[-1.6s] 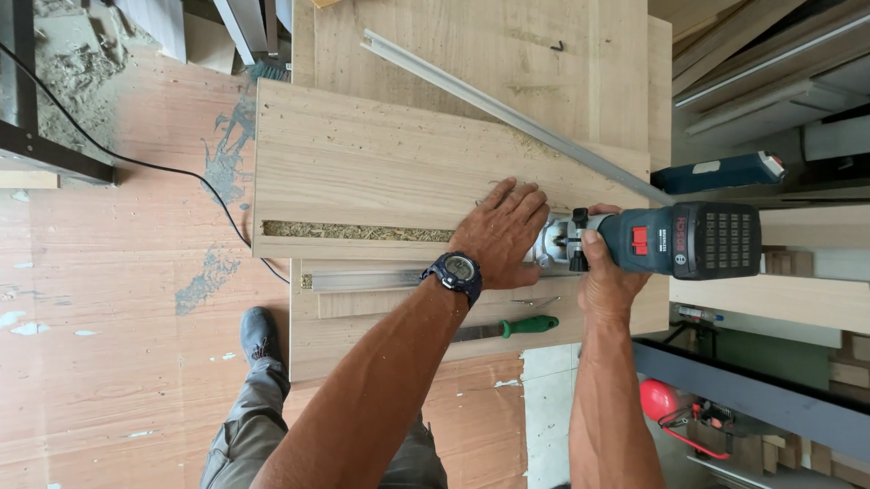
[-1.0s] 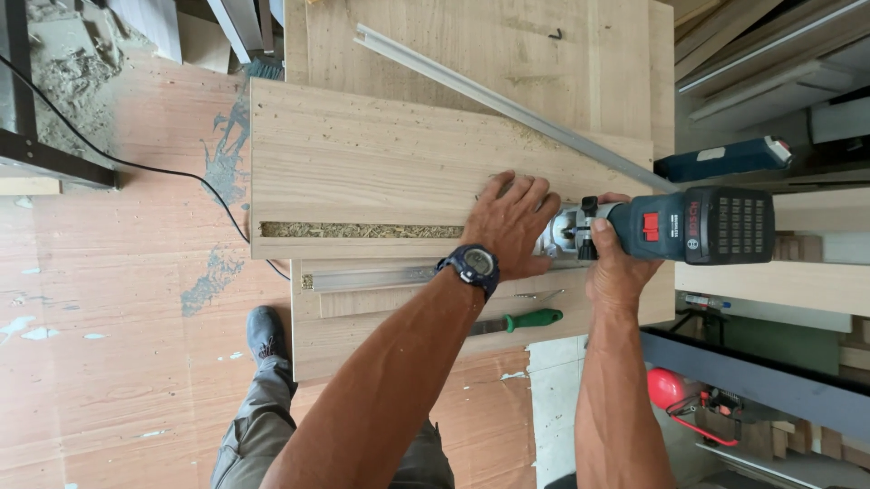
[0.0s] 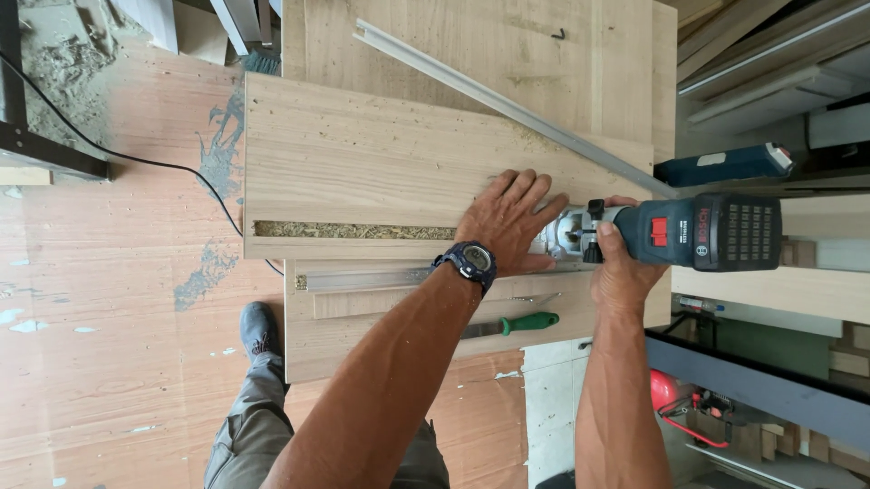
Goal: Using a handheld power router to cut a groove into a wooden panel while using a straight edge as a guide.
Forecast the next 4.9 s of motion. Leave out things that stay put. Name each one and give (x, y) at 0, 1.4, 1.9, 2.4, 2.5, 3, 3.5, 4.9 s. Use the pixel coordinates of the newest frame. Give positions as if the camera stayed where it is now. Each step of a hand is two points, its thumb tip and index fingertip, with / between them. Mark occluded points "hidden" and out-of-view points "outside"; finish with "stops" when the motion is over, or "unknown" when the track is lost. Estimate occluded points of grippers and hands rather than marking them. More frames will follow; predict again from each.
blue Bosch cordless trim router: (674, 232) (713, 232) (733, 234) (746, 233) (748, 234) (748, 233) (758, 233) (758, 234)
right hand: (598, 221)/(631, 207) (638, 224)/(677, 211) (661, 225)/(701, 215) (669, 225)/(708, 214) (670, 225)/(709, 213) (675, 225)/(715, 214) (683, 225)/(723, 216) (694, 227)/(726, 211)

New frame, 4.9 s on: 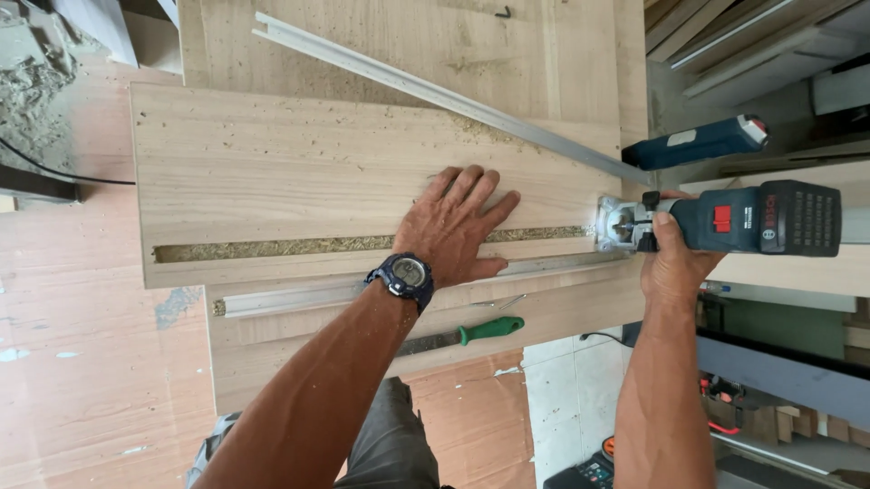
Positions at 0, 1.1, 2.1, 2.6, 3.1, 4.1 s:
blue Bosch cordless trim router: (731, 220) (731, 226) (728, 218) (728, 226) (723, 228) (710, 227)
right hand: (661, 216)/(697, 196) (662, 222)/(688, 201) (659, 217)/(685, 194) (658, 224)/(679, 203) (655, 225)/(683, 202) (635, 223)/(672, 202)

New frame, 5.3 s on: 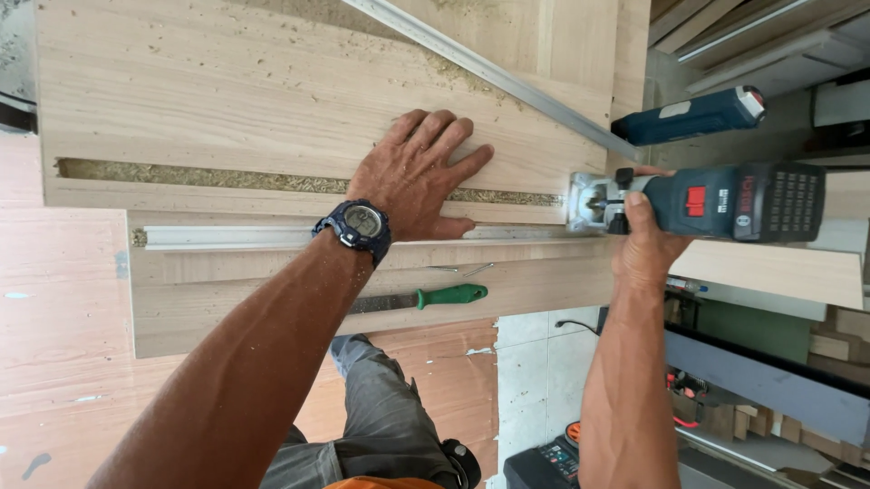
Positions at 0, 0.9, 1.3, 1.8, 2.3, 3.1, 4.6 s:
blue Bosch cordless trim router: (707, 202) (712, 198) (716, 200) (716, 203) (715, 196) (659, 192) (594, 198)
right hand: (628, 193)/(670, 176) (633, 191)/(673, 176) (638, 192)/(679, 178) (635, 193)/(678, 180) (634, 188)/(675, 174) (582, 187)/(621, 163) (509, 189)/(554, 162)

